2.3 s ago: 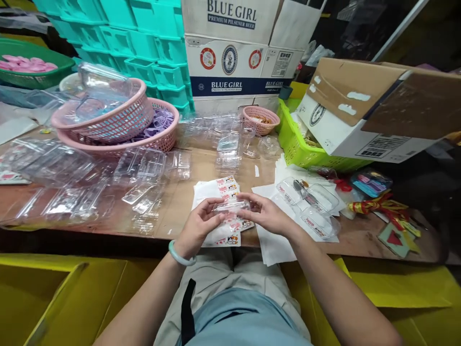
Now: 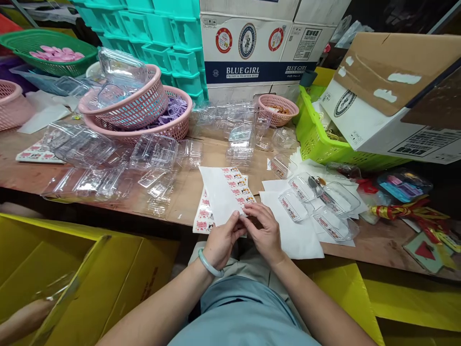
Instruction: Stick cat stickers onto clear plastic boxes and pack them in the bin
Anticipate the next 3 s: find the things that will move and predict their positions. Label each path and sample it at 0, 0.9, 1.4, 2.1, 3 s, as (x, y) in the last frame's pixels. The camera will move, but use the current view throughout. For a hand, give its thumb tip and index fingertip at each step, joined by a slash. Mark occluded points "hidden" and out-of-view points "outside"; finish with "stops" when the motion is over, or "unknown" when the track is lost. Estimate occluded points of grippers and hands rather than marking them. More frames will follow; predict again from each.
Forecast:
half-used cat sticker sheet: (228, 195) (226, 195) (229, 195) (222, 192) (219, 184)
single cat sticker: (246, 210) (246, 209) (249, 213) (248, 196) (249, 184)
left hand: (239, 210)/(244, 208) (245, 213)/(246, 209) (245, 215)/(247, 210) (247, 196)/(254, 197) (248, 174)/(251, 171)
right hand: (245, 217)/(243, 211) (250, 211)/(247, 212) (251, 213)/(248, 213) (250, 213)/(252, 194) (280, 124)/(285, 102)

